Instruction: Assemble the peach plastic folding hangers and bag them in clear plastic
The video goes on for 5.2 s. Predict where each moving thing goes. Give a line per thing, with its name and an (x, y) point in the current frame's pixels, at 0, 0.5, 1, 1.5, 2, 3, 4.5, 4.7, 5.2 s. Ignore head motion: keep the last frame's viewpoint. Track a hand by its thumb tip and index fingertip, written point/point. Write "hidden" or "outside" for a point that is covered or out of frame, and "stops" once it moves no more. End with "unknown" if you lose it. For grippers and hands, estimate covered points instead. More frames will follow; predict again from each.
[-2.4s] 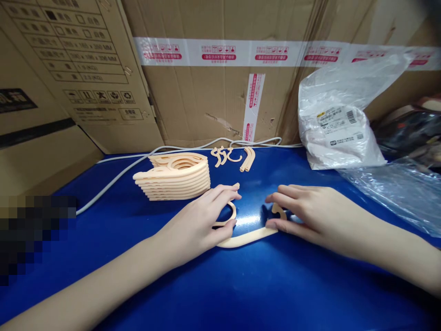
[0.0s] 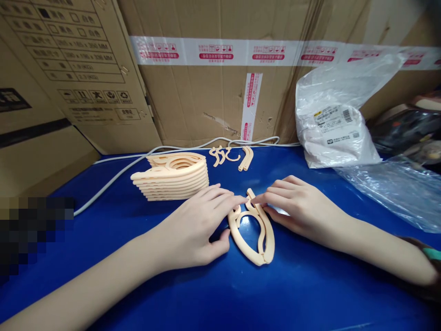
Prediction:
peach folding hanger: (251, 228) (246, 231) (242, 218) (240, 207) (241, 207) (240, 209) (171, 161) stops
left hand: (226, 229)/(249, 207) (239, 247)/(246, 203) (242, 239)/(244, 194) (243, 234)/(240, 185) (244, 242)/(240, 184) (241, 235)/(242, 185) (171, 169)/(177, 143) stops
right hand: (264, 207)/(256, 206) (260, 233)/(250, 228) (263, 206)/(267, 206) (264, 199)/(272, 210) (264, 200)/(271, 210) (264, 201)/(271, 213) (263, 240)/(243, 211) stops

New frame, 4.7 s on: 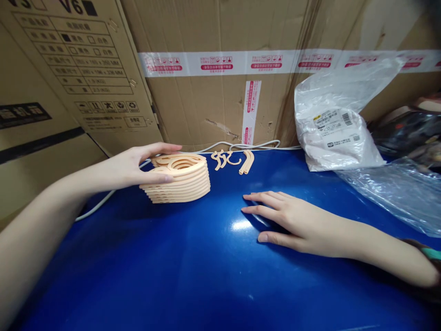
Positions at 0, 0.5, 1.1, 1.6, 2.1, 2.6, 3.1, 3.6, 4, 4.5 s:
left hand: (176, 174)/(180, 149) (176, 173)/(180, 149) (179, 175)/(181, 150) (178, 175)/(179, 149) (178, 174)/(180, 149) (189, 167)/(186, 136) (243, 239)/(249, 212) stops

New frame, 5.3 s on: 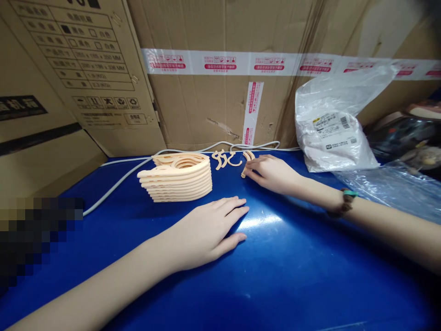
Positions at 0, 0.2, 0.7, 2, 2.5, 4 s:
peach hanger arm: (247, 164) (246, 173) (241, 201) (228, 215) (230, 214) (214, 214)
peach hanger hook: (232, 162) (232, 162) (232, 162) (254, 174) (257, 176) (258, 182)
left hand: (246, 235)/(249, 211) (245, 232)/(247, 216) (244, 225)/(247, 212) (232, 213)/(229, 220) (236, 214)/(232, 217) (236, 215)/(232, 219)
right hand: (245, 170)/(246, 176) (246, 182)/(244, 186) (240, 168)/(236, 170) (249, 186)/(250, 189) (253, 187)/(250, 177) (252, 192)/(246, 174)

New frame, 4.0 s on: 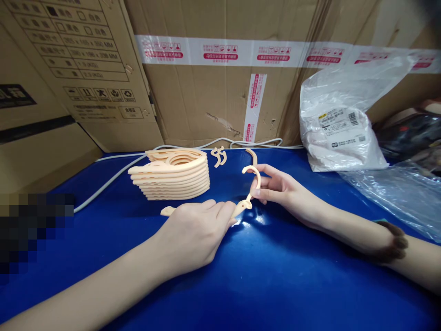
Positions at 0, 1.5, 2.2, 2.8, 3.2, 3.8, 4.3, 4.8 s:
peach hanger arm: (207, 217) (210, 228) (210, 240) stops
peach hanger arm: (255, 159) (255, 159) (266, 181) (265, 196) (267, 207) (269, 208) (271, 207) (271, 210)
peach hanger hook: (258, 181) (249, 188) (245, 191) (235, 186) (238, 185) (240, 187) stops
left hand: (232, 218)/(228, 221) (243, 219)/(241, 227) (242, 217)/(243, 217) (239, 213)/(237, 214) (236, 208)/(238, 208) (240, 207)/(240, 212) (244, 211)/(240, 215) (244, 213)/(237, 218)
right hand: (250, 193)/(245, 173) (257, 179)/(248, 166) (259, 184)/(261, 179) (260, 198)/(261, 202) (250, 196)/(255, 202) (244, 222)/(253, 218) (245, 223)/(252, 219) (243, 225)/(250, 225)

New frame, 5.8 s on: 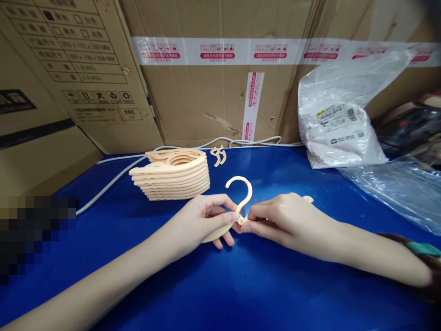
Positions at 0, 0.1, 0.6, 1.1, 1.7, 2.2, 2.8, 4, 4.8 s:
peach hanger arm: (212, 235) (213, 235) (213, 237) (213, 236) (213, 237) (242, 226) (250, 218) (258, 219) (260, 219)
peach hanger arm: (276, 211) (275, 211) (275, 213) (262, 202) (255, 192) (256, 172) (261, 179) (260, 184) (260, 184)
peach hanger hook: (248, 190) (248, 190) (250, 192) (248, 191) (247, 188) (252, 174) (256, 181) (254, 189) (254, 189)
left hand: (246, 217)/(242, 222) (246, 217)/(242, 222) (247, 221)/(243, 226) (249, 219)/(242, 222) (247, 217)/(242, 222) (241, 224)/(243, 224) (232, 222)/(242, 222) (237, 224)/(240, 226) (236, 223)/(233, 230)
right hand: (242, 225)/(261, 236) (241, 225)/(261, 236) (242, 227)/(253, 235) (242, 222)/(257, 206) (244, 219)/(250, 201) (255, 187)/(261, 190) (268, 187)/(262, 189) (238, 177)/(234, 164) (217, 175)/(220, 169)

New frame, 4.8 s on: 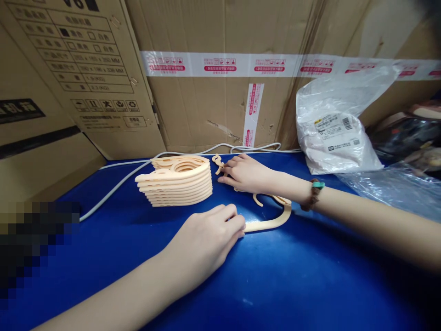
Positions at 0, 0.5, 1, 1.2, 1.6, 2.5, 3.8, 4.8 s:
small peach hanger clip: (217, 163) (218, 166) (218, 159) (222, 158) (225, 159) (231, 163) (227, 203) (232, 207)
small peach hanger clip: (223, 165) (223, 169) (227, 167) (232, 166) (237, 165) (246, 173) (262, 208) (253, 206)
left hand: (241, 229)/(237, 236) (240, 229)/(237, 235) (241, 230)/(237, 236) (241, 230)/(237, 236) (241, 229)/(238, 235) (243, 230)/(241, 232) (229, 210)/(228, 212) (222, 206)/(237, 203)
right hand: (220, 181)/(223, 175) (216, 162)/(216, 154) (216, 162)/(216, 154) (219, 161)/(219, 153) (224, 159)/(223, 153) (233, 166)/(233, 156) (262, 185)/(255, 170) (252, 205)/(247, 201)

